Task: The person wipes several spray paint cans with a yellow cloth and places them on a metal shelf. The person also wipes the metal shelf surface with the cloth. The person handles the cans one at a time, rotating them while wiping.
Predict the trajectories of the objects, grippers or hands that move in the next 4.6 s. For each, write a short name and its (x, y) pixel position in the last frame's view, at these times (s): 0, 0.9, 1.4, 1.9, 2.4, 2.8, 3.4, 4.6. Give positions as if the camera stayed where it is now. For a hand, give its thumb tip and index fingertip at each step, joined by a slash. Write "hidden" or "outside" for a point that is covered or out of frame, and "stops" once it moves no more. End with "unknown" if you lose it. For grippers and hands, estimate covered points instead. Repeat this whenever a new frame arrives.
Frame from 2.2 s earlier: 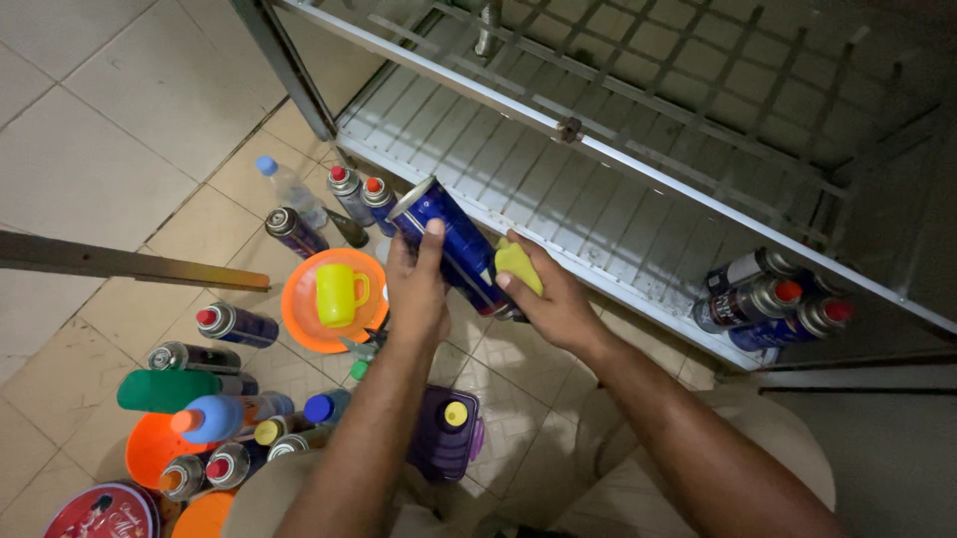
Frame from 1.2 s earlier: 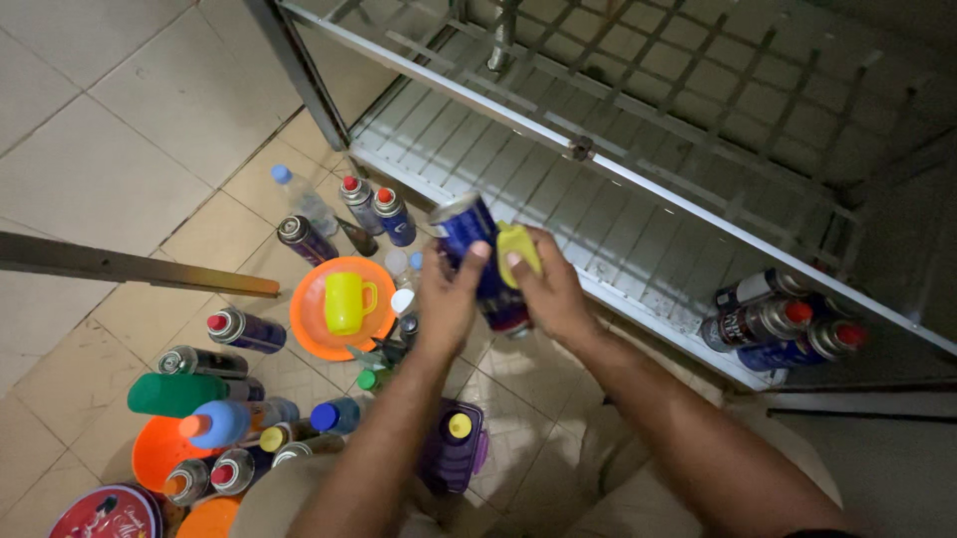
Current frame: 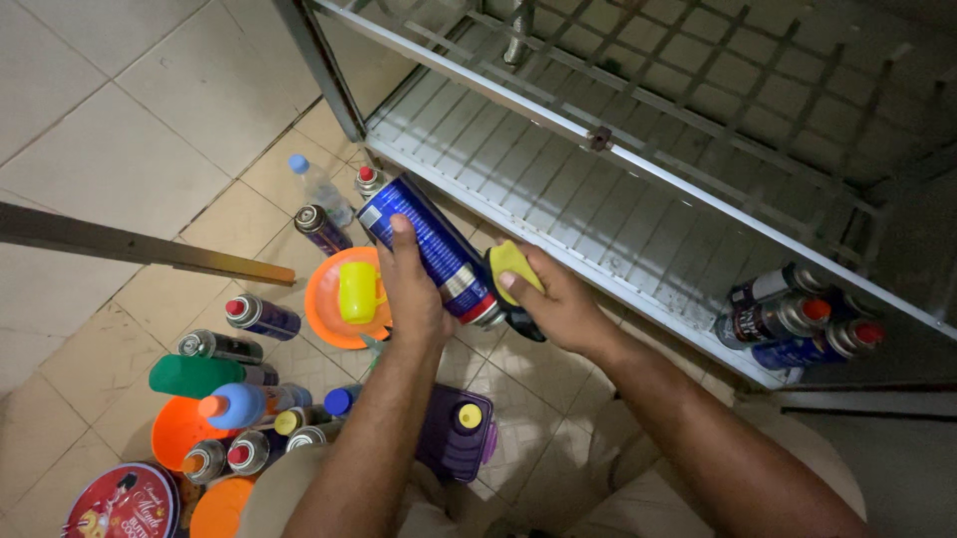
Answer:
blue spray can with red band: (432, 254) (470, 248) (493, 242) (495, 266) (521, 292) (506, 285) (510, 286) (493, 263)
yellow and black cloth: (513, 278) (571, 244) (589, 226) (578, 231) (592, 220) (608, 226) (576, 235) (565, 243)
left hand: (391, 222)/(406, 209) (436, 232)/(447, 226) (483, 244)/(418, 212) (495, 296)/(484, 222) (533, 345)/(504, 280) (523, 329)/(493, 265) (526, 318)/(506, 260) (516, 296)/(473, 244)
right hand: (506, 277)/(500, 249) (560, 258)/(579, 209) (585, 221)/(580, 218) (566, 226)/(572, 213) (582, 221)/(588, 207) (644, 196)/(623, 189) (582, 234)/(557, 221) (560, 254)/(559, 226)

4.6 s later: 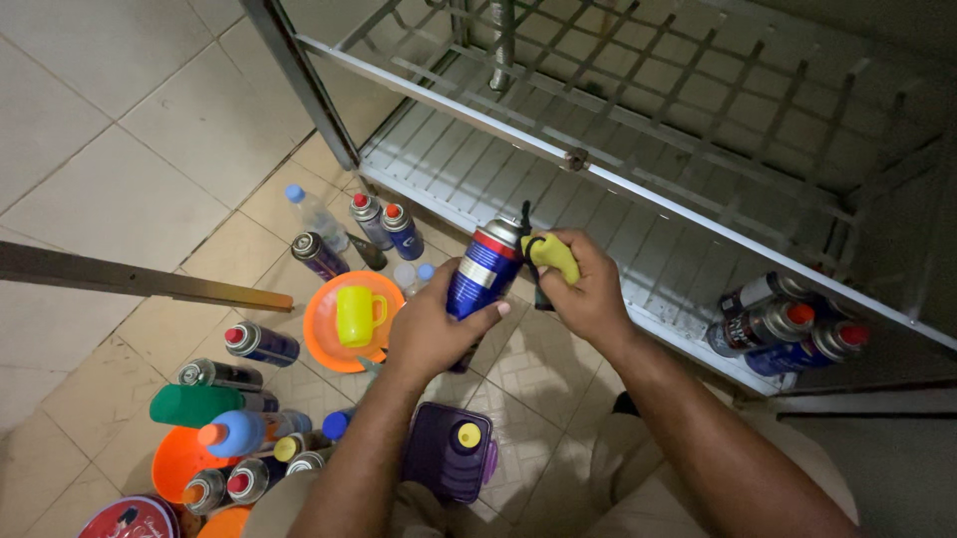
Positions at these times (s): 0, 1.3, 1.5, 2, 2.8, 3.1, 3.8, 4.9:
blue spray can with red band: (481, 279) (475, 282) (482, 295) (492, 337) (471, 314) (464, 306) (464, 290) (696, 292)
yellow and black cloth: (550, 257) (546, 260) (562, 262) (538, 272) (531, 259) (529, 267) (534, 263) (682, 328)
left hand: (504, 310)/(463, 262) (498, 315)/(454, 264) (501, 330)/(472, 268) (477, 378)/(492, 319) (470, 350)/(459, 291) (463, 343)/(447, 286) (471, 324)/(445, 274) (684, 313)/(672, 274)
right hand: (546, 267)/(544, 241) (553, 273)/(538, 248) (563, 269)/(543, 244) (561, 288)/(528, 269) (534, 295)/(524, 274) (532, 305)/(519, 288) (534, 303)/(518, 281) (674, 325)/(706, 298)

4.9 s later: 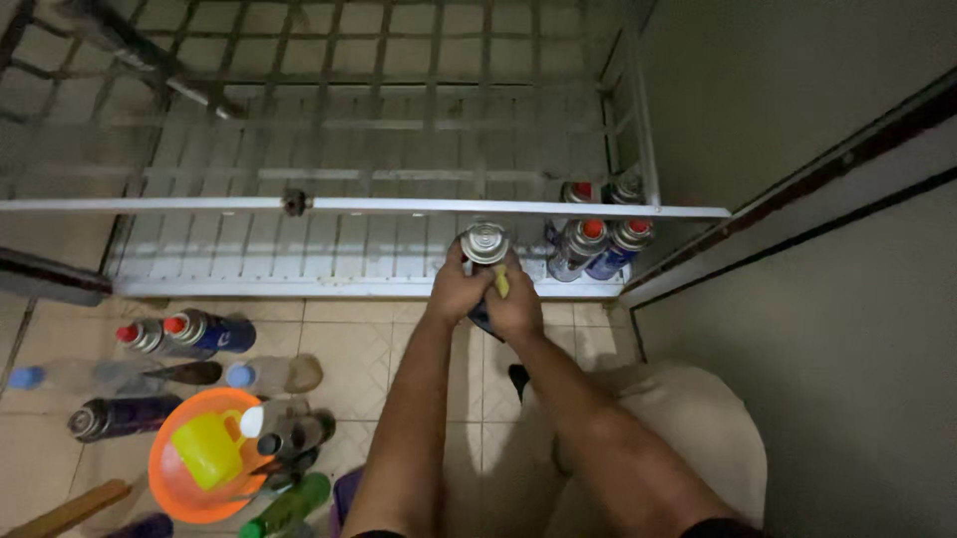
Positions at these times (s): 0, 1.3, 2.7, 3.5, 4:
blue spray can with red band: (483, 254) (544, 208) (501, 239) stops
yellow and black cloth: (499, 284) (508, 304) (292, 402) (240, 457) (168, 444)
left hand: (493, 270)/(468, 237) (537, 251)/(527, 225) (218, 455)/(194, 446) outside outside
right hand: (490, 285)/(505, 245) (510, 264)/(521, 255) (309, 402)/(300, 387) (255, 460)/(243, 440) (170, 452)/(152, 415)

